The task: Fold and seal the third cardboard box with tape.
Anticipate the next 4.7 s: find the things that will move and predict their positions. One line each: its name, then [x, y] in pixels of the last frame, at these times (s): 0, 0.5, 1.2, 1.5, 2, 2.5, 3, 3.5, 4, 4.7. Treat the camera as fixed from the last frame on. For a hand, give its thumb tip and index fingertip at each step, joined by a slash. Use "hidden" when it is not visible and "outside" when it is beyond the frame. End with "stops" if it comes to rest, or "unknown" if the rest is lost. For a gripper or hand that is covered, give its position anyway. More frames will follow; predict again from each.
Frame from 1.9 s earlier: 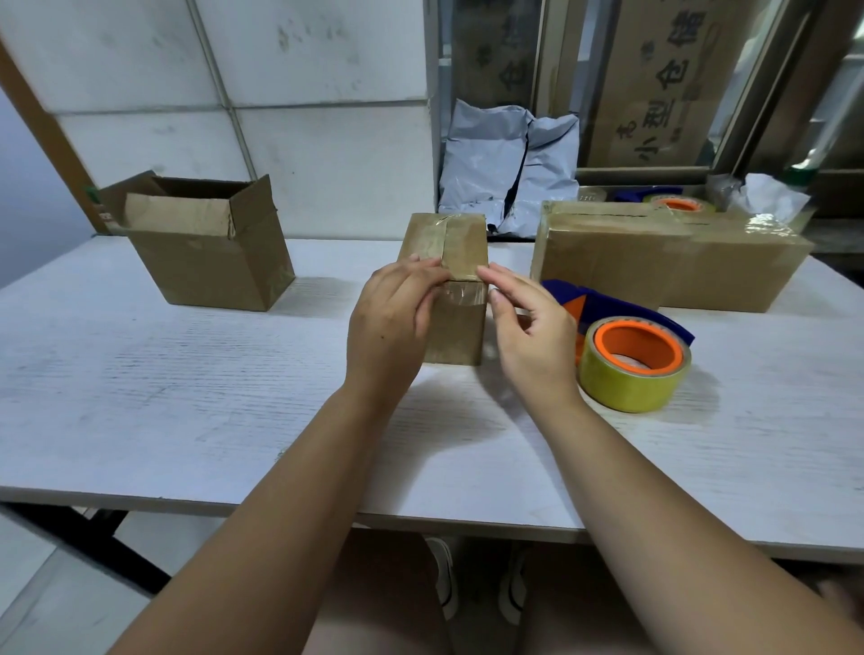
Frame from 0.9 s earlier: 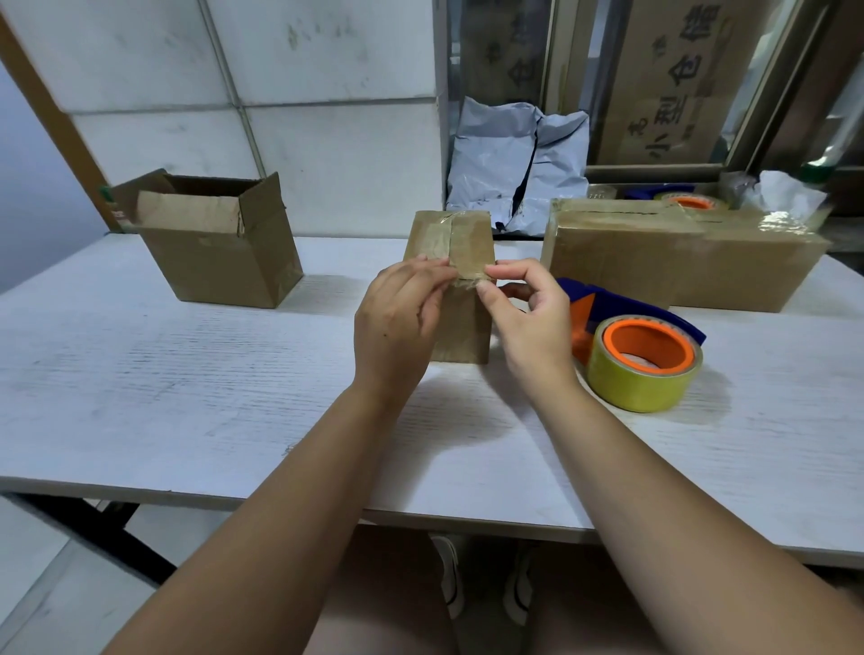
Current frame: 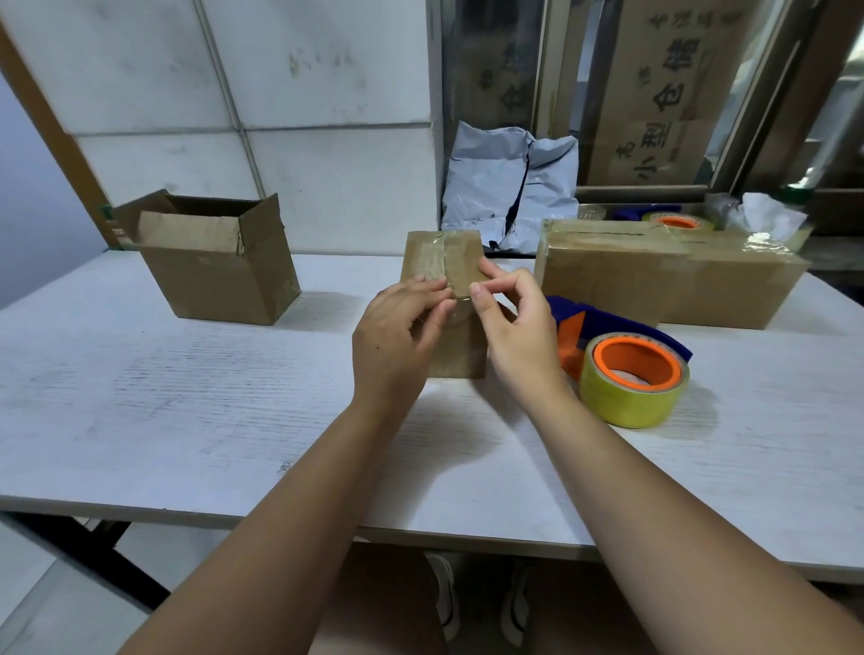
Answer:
small taped cardboard box: [447, 300] [443, 300] [447, 301] [445, 300] [446, 300] [447, 301] [409, 322] [398, 324] [428, 312] [452, 291]
left hand: [446, 296]/[448, 289] [439, 299]/[446, 289] [423, 302]/[421, 273] [426, 304]/[420, 275] [413, 296]/[421, 272] [406, 299]/[428, 274] [342, 260]/[349, 253] [404, 327]/[378, 263] [393, 305]/[404, 280] [473, 323]/[473, 271]
right hand: [471, 285]/[479, 293] [469, 296]/[483, 293] [480, 293]/[482, 290] [458, 309]/[484, 291] [486, 297]/[483, 293] [491, 290]/[488, 291] [445, 309]/[448, 286] [427, 305]/[433, 279] [484, 297]/[461, 278] [634, 342]/[626, 335]

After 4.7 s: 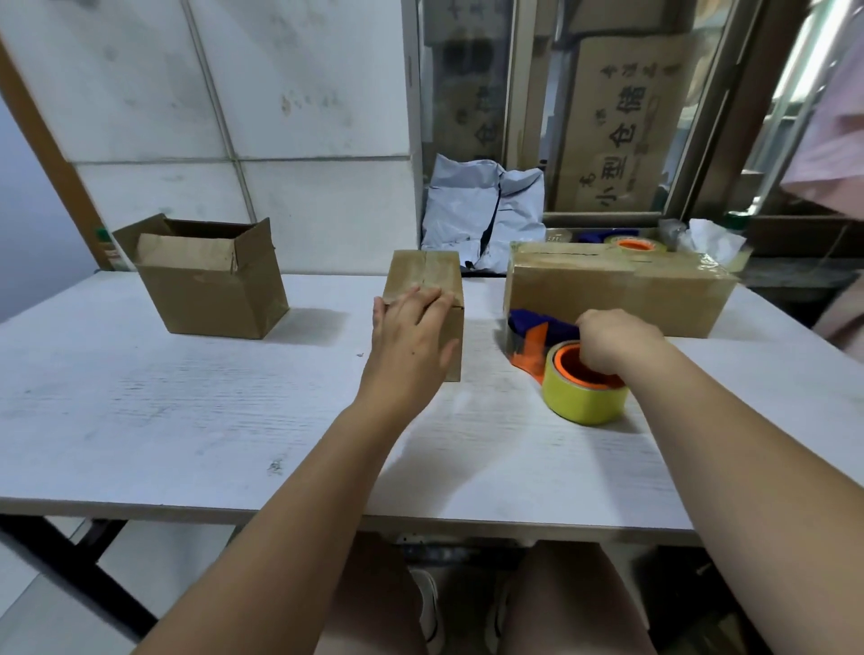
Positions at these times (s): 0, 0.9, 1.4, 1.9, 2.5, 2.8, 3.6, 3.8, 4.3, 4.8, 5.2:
blue and orange tape dispenser with tape roll: [574, 367] [562, 331] [546, 288] [514, 260] [516, 270] [513, 279] [506, 282] [508, 298] [497, 320] stops
left hand: [447, 332]/[446, 287] [505, 320]/[507, 310] [446, 259]/[474, 271] [386, 245]/[394, 248] [356, 275]/[363, 280] [363, 291]/[369, 298] [367, 290]/[370, 302] [371, 296]/[373, 305] [374, 296]/[381, 307] [381, 298]/[385, 326] [360, 306]/[390, 334]
right hand: [590, 349]/[585, 343] [594, 348]/[592, 286] [580, 314]/[579, 248] [533, 304]/[553, 238] [538, 300]/[547, 240] [531, 308]/[538, 249] [536, 305]/[529, 252] [540, 324]/[531, 276] [525, 354]/[518, 306] [518, 358]/[516, 311] [522, 356]/[514, 313]

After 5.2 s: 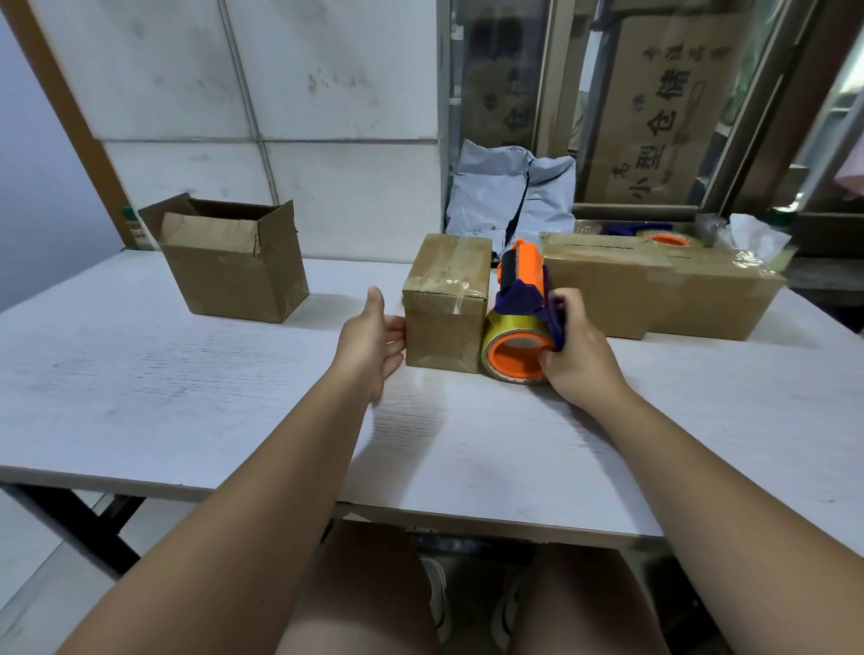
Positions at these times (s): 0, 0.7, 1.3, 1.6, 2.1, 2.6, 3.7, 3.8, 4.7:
small taped cardboard box: [447, 301] [444, 291] [446, 291] [446, 289] [440, 291] [431, 286] [451, 289] stops
blue and orange tape dispenser with tape roll: [521, 317] [524, 317] [547, 272] [560, 315] [563, 316] [552, 326] [578, 366] [584, 366] [598, 358]
left hand: [382, 292]/[412, 322] [467, 333]/[459, 286] [476, 322]/[454, 304] [471, 317]/[449, 303] [473, 308]/[447, 290] [450, 339]/[450, 279] [467, 330]/[473, 319] [476, 335]/[480, 329] [496, 343]/[507, 341]
right hand: [548, 351]/[542, 305] [541, 345]/[532, 306] [585, 304]/[564, 256] [596, 336]/[580, 300] [605, 335]/[586, 297] [578, 303]/[532, 268] [610, 340]/[578, 354] [616, 342]/[584, 354] [648, 360]/[616, 359]

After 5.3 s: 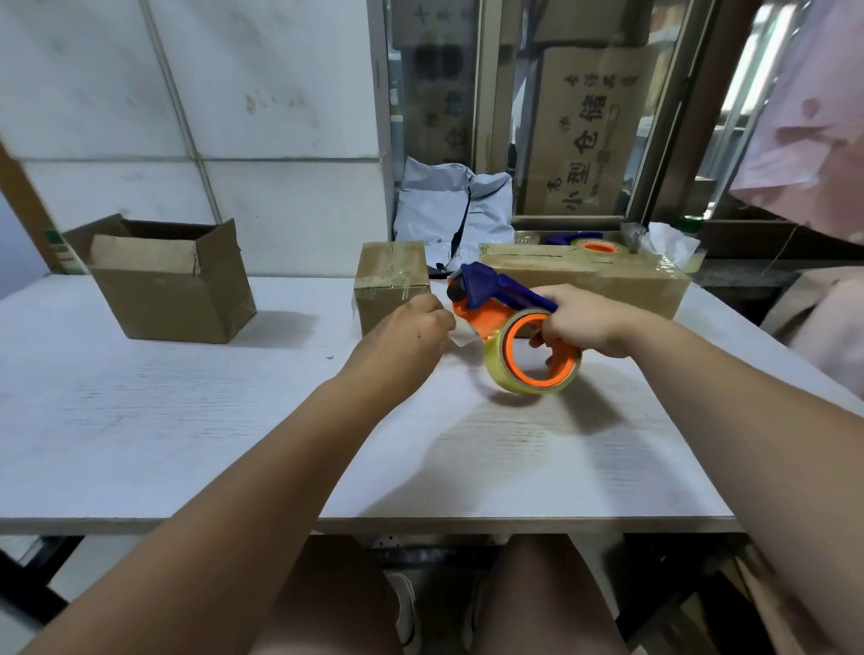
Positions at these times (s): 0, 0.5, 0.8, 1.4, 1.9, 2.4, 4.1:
blue and orange tape dispenser with tape roll: [518, 331] [510, 309] [498, 292] [519, 267] [516, 287] [537, 288] [488, 370]
left hand: [432, 329]/[445, 323] [364, 335]/[396, 325] [360, 301]/[375, 302] [342, 257]/[354, 270] [323, 255]/[340, 263] [316, 246]/[336, 264] [436, 348]/[507, 302]
right hand: [547, 337]/[518, 327] [528, 323]/[510, 298] [519, 323]/[505, 299] [534, 303]/[523, 275] [542, 302]/[529, 269] [556, 316]/[539, 269] [463, 323]/[431, 316]

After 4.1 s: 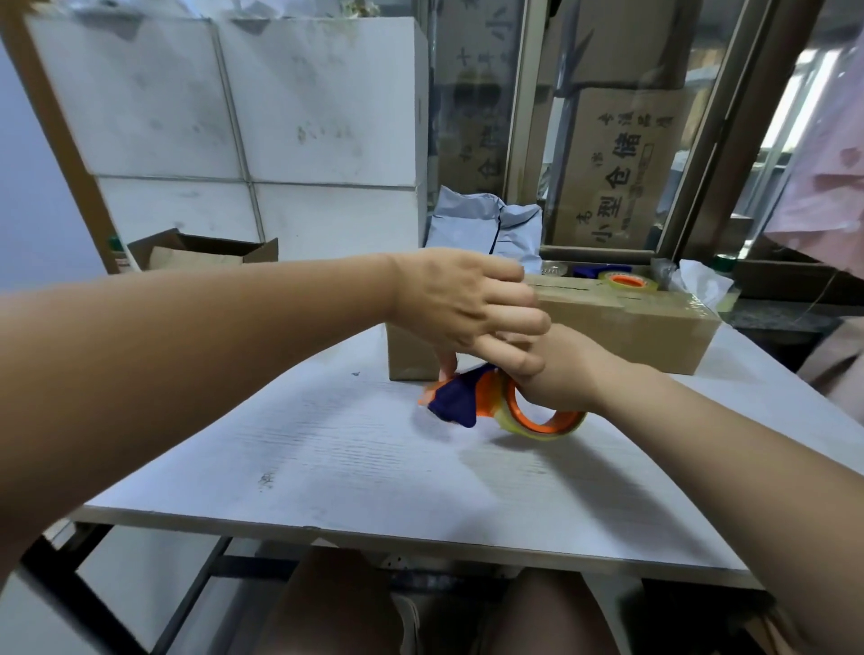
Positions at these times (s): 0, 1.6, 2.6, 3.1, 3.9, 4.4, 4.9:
blue and orange tape dispenser with tape roll: [510, 398] [516, 396] [516, 354] [522, 369] [536, 391] [569, 403] [552, 388]
left hand: [461, 373]/[533, 334] [429, 372]/[548, 371] [495, 333]/[488, 296] [484, 309]/[478, 314] [403, 309]/[387, 286] [375, 324]/[366, 313] [370, 321]/[367, 302]
right hand: [489, 351]/[457, 342] [521, 365]/[478, 359] [538, 344]/[487, 279] [542, 355]/[482, 308] [541, 396]/[540, 386] [571, 381]/[552, 383] [485, 307]/[468, 278]

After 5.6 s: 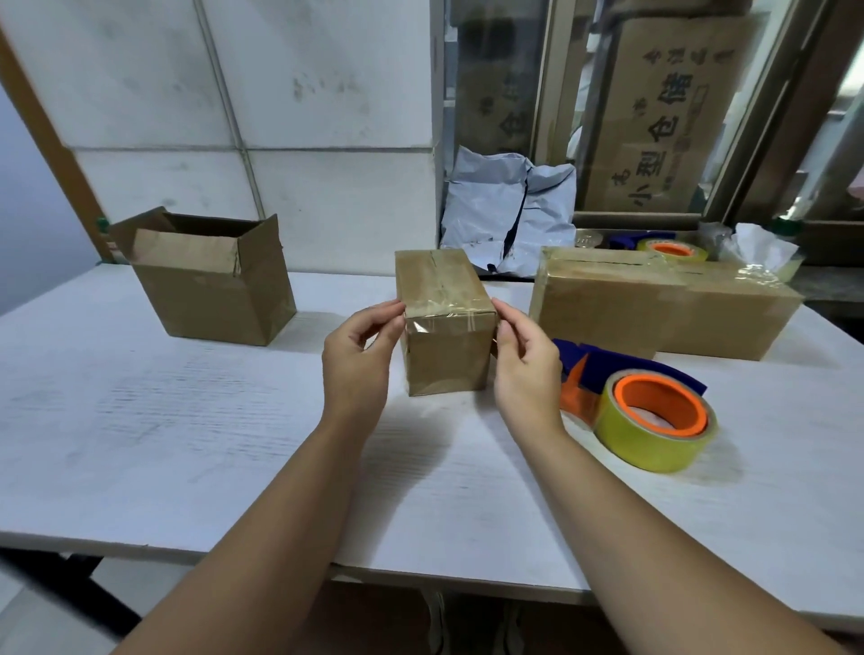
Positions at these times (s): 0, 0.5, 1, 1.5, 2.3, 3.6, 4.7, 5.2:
small taped cardboard box: [444, 320] [450, 320] [448, 321] [448, 321] [440, 327] [440, 327] [407, 343] [394, 343]
left hand: [399, 319]/[405, 302] [408, 327]/[416, 292] [410, 326]/[416, 301] [415, 325]/[420, 306] [403, 303]/[413, 315] [450, 335]/[429, 313] [322, 289]/[309, 267] [309, 306]/[324, 293]
right hand: [505, 322]/[491, 295] [502, 324]/[496, 299] [491, 326]/[495, 302] [489, 327]/[497, 304] [489, 320]/[481, 297] [469, 330]/[475, 303] [476, 322]/[461, 309] [462, 330]/[460, 305]

